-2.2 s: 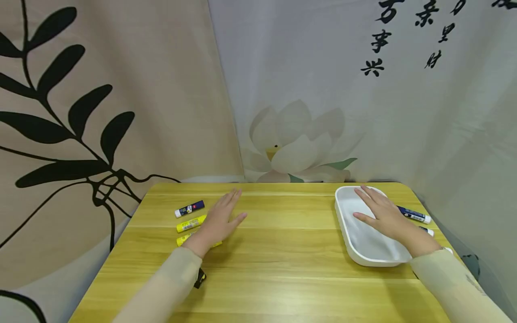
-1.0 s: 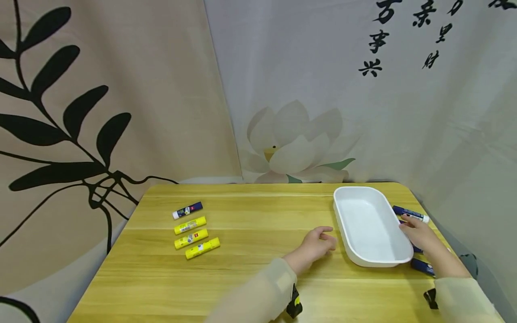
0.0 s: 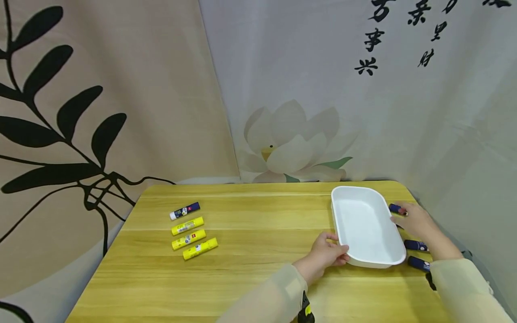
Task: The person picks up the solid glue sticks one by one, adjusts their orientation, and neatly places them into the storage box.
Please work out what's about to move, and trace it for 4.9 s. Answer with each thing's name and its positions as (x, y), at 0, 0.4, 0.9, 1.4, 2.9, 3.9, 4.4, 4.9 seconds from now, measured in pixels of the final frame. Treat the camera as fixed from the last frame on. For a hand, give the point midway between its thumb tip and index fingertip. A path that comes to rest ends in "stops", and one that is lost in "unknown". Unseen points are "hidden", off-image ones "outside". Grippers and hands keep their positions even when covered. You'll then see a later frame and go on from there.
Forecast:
white plastic storage box: (367, 227) (366, 227) (366, 228) (348, 223) (283, 214) stops
left hand: (338, 243) (340, 247) (334, 244) (306, 228) (237, 207) (238, 209) (223, 214) (205, 242)
right hand: (386, 210) (350, 188) (350, 190) (356, 189) (316, 205) stops

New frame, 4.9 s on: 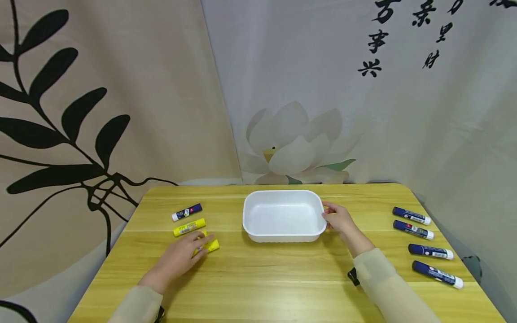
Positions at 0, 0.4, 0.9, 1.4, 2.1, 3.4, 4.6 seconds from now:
yellow glue stick: (203, 250) (203, 250) (212, 240) (229, 223) (254, 206) (305, 219) (313, 220)
left hand: (207, 244) (207, 248) (215, 235) (227, 215) (249, 198) (300, 210) (265, 205)

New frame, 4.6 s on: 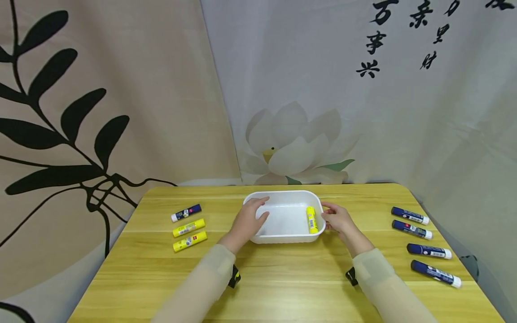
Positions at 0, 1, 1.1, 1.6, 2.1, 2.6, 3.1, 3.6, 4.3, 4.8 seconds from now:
yellow glue stick: (190, 241) (190, 241) (190, 241) (192, 242) (198, 237) (209, 229) (223, 216) (241, 208) (270, 212) (286, 218)
left hand: (265, 205) (198, 230) (196, 232) (194, 237) (201, 232) (207, 220) (218, 207) (235, 199) (266, 202) (282, 208)

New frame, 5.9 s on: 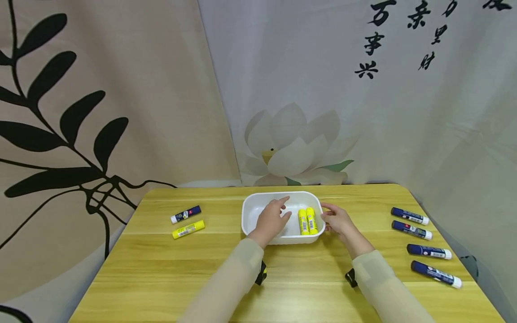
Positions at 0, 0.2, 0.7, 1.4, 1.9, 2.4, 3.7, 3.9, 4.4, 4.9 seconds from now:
yellow glue stick: (188, 230) (188, 230) (188, 230) (188, 230) (192, 230) (199, 226) (246, 205) (258, 207) (276, 214) (289, 220)
left hand: (285, 204) (274, 204) (235, 208) (195, 222) (191, 224) (200, 220) (241, 198) (253, 199) (273, 206) (286, 213)

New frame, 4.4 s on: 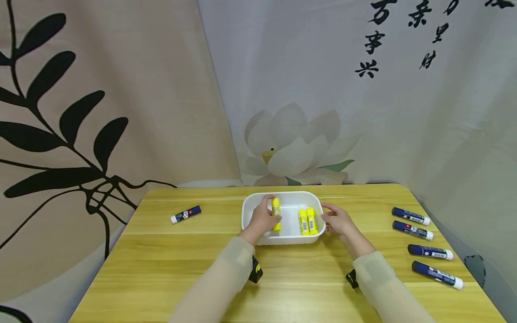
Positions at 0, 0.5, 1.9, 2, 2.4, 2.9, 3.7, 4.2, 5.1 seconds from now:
yellow glue stick: (276, 214) (289, 220) (296, 223) stops
navy glue stick with white end: (186, 214) (186, 214) (186, 214) (186, 214) (186, 214) (186, 214) (190, 216) (198, 211) (223, 200)
left hand: (273, 206) (286, 213) (266, 201) (259, 200) (229, 194) (194, 203) (188, 213) (197, 205) (219, 193)

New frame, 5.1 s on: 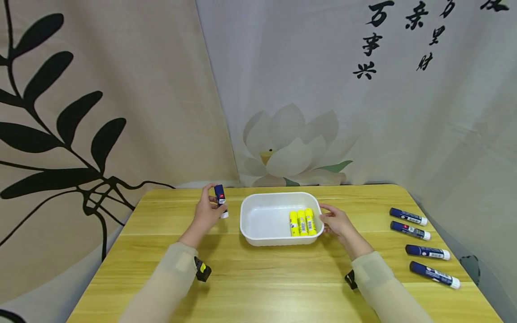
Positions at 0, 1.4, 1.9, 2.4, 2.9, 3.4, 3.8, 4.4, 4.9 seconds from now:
navy glue stick with white end: (221, 201) (276, 217) (283, 221) stops
left hand: (217, 194) (275, 211) (281, 214) (277, 212) (269, 206) (235, 205) (236, 214) stops
right hand: (314, 210) (314, 210) (314, 209) (314, 210) (314, 210) (314, 210) (313, 210) (316, 211) (366, 238)

